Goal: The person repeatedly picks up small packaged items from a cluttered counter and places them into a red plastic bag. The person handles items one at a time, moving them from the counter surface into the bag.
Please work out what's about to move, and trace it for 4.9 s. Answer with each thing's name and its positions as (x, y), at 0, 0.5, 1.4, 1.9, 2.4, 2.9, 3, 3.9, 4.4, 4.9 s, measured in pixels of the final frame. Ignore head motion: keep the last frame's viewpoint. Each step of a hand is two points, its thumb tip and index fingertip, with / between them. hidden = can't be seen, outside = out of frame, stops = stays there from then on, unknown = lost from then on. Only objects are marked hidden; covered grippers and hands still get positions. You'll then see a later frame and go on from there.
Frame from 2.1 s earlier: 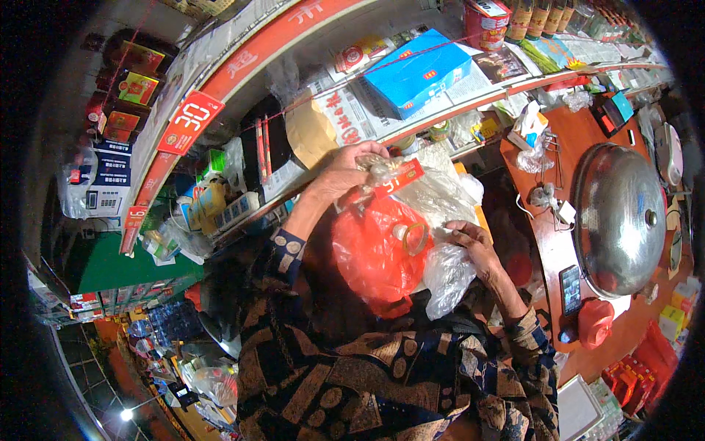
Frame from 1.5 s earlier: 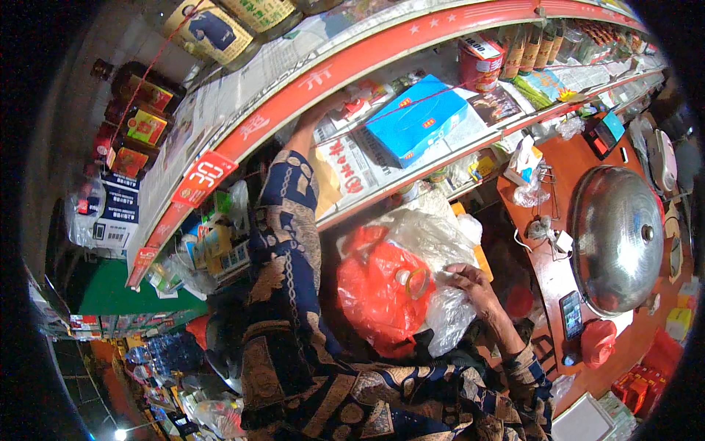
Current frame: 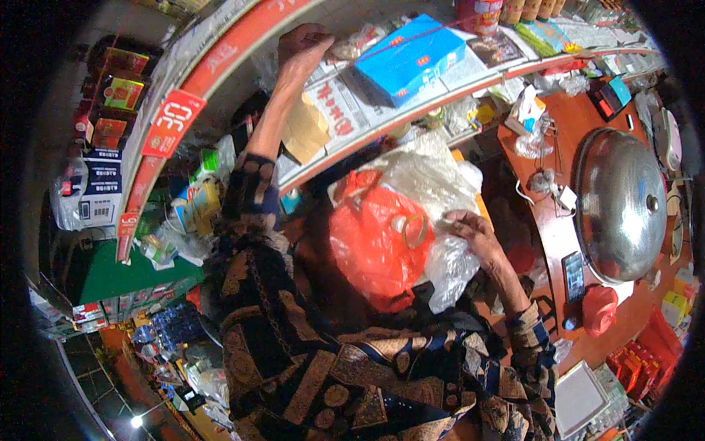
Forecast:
small crumpled red plastic bag: (358, 182) (360, 187) (347, 183) (344, 168) (343, 162) (334, 137) (330, 127) (330, 119) (333, 113) (317, 75)
left hand: (326, 42)/(321, 38) (358, 183)/(359, 165) (350, 166)/(355, 151) (348, 158)/(349, 152) (347, 154)/(343, 143) (340, 130)/(336, 123) (335, 119)/(330, 113) (326, 104)/(317, 93) (330, 103)/(330, 95) (297, 60)/(282, 54)

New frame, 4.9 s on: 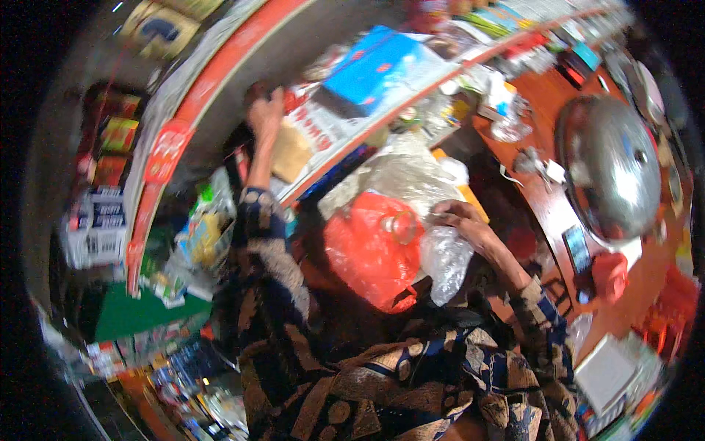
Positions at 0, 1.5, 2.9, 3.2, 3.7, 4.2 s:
clear plastic bag: (445, 260) (489, 273) (510, 265) (526, 270) (528, 279) (522, 269)
left hand: (274, 89)/(260, 87) (493, 261)/(493, 248) (510, 249)/(510, 235) (524, 253)/(523, 242) (507, 246)/(516, 247) (501, 239)/(514, 247)
right hand: (439, 218)/(432, 213) (547, 254)/(562, 245) (544, 270)/(538, 261) (547, 269)/(536, 264) (548, 270)/(547, 272) (556, 260)/(552, 253)

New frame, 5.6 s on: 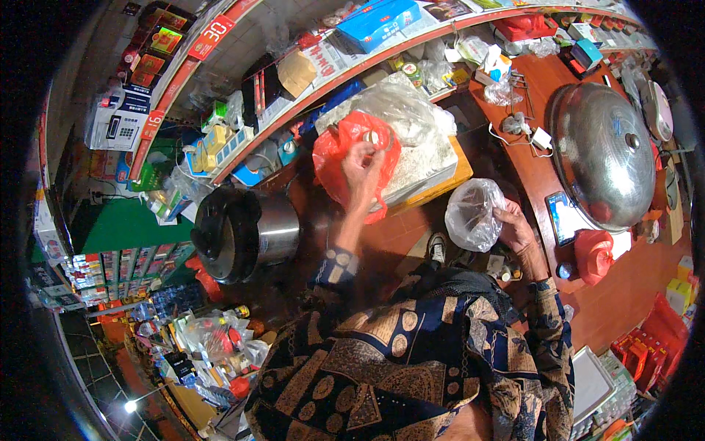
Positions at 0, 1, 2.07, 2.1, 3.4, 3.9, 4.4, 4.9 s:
clear plastic bag: (475, 214) (503, 247) (463, 326) (463, 325) (482, 324) (498, 302) (508, 270) (486, 241)
small clear cup: (371, 141) (416, 157) (493, 268) (492, 266) hidden hidden hidden hidden
left hand: (383, 153)/(376, 146) (412, 173)/(404, 150) (488, 271)/(484, 265) (489, 270)/(486, 264) (489, 270)/(487, 267) (501, 272)/(501, 269) (500, 266)/(501, 265) (476, 213)/(481, 223)
right hand: (494, 209)/(485, 200) (499, 233)/(496, 231) (472, 312)/(466, 317) (473, 312)/(467, 317) (490, 309)/(484, 315) (505, 290)/(500, 293) (526, 251)/(522, 248) (514, 239)/(507, 234)

